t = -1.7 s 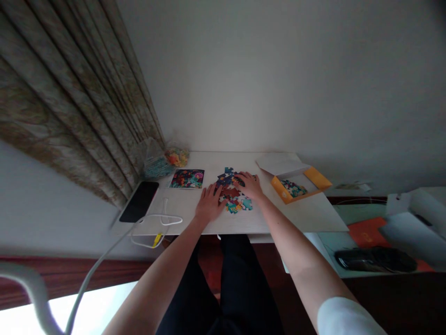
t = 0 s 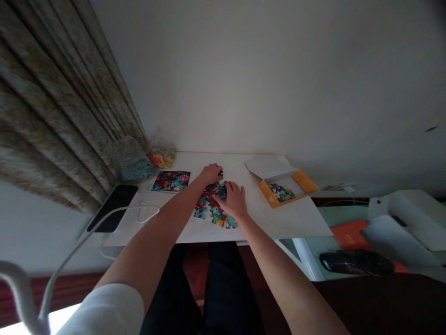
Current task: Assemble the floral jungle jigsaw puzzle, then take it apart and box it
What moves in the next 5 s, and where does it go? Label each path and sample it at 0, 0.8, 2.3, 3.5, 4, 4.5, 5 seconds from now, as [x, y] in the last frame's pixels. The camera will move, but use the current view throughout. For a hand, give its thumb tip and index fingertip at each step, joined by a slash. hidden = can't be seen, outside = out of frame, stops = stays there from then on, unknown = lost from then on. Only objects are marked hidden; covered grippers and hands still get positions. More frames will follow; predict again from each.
handful of colorful jigsaw pieces: [219, 187] [214, 190] [208, 193] [221, 199] [224, 199] stops
left hand: [221, 177]/[221, 170] [204, 198]/[204, 196] [207, 209]/[205, 199] [206, 208]/[200, 193] [205, 204]/[204, 190] [202, 192]/[200, 186] unknown
right hand: [214, 193]/[223, 183] [216, 192]/[223, 183] [196, 179]/[208, 180] [218, 199]/[223, 192] [218, 199]/[229, 194] [220, 198]/[229, 200] [230, 186]/[229, 198]

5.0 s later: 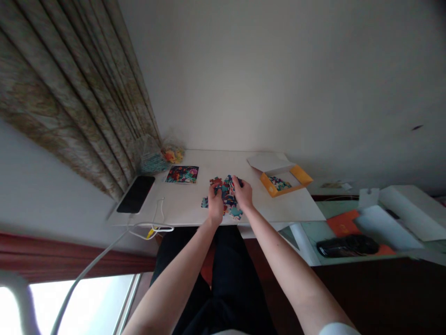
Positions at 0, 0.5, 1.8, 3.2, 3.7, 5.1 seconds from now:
handful of colorful jigsaw pieces: [230, 186] [232, 189] [281, 178] [285, 179] stops
bunch of colorful jigsaw pieces: [224, 204] [224, 204] [224, 204] [224, 192] stops
right hand: [234, 176]/[234, 187] [235, 180]/[231, 189] [279, 174]/[279, 172] [221, 196]/[225, 186] stops

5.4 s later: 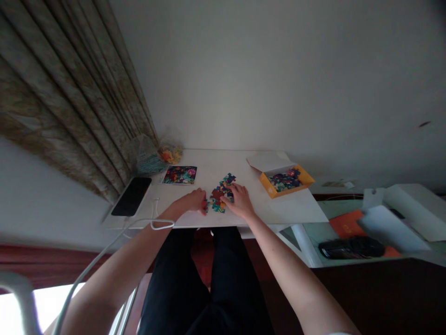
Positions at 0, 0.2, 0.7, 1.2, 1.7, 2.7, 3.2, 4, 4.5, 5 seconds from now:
bunch of colorful jigsaw pieces: [221, 195] [220, 195] [226, 193] [229, 194] [228, 193] [229, 196] [230, 197] [227, 201] [225, 203] [224, 206]
left hand: [203, 217]/[205, 202] [206, 211]/[208, 198] [222, 204]/[221, 194] [224, 204]/[223, 195] [224, 204]/[223, 195] [223, 204]/[223, 195] [223, 204]/[222, 194] [218, 193]/[220, 183] [217, 203]/[217, 192] [217, 210]/[218, 199]
right hand: [222, 196]/[226, 187] [223, 194]/[227, 187] [230, 187]/[236, 182] [223, 188]/[231, 172] [225, 180]/[228, 180] [219, 190]/[223, 188] [234, 201]/[230, 189] [237, 216]/[232, 199] [234, 216]/[232, 201] [222, 217]/[224, 205]

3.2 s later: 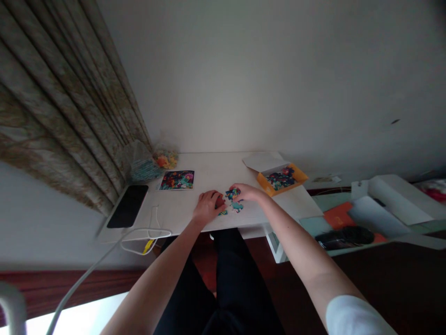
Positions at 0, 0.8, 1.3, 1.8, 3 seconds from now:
bunch of colorful jigsaw pieces: [230, 199] [227, 203] [226, 206] [225, 208] [241, 196]
left hand: [223, 206]/[222, 197] [218, 196]/[219, 185] [218, 205]/[217, 195] [218, 213]/[218, 202] [235, 194]/[238, 193]
right hand: [234, 202]/[229, 191] [238, 217]/[232, 201] [235, 218]/[232, 202] [224, 219]/[224, 207] [237, 194]/[237, 194]

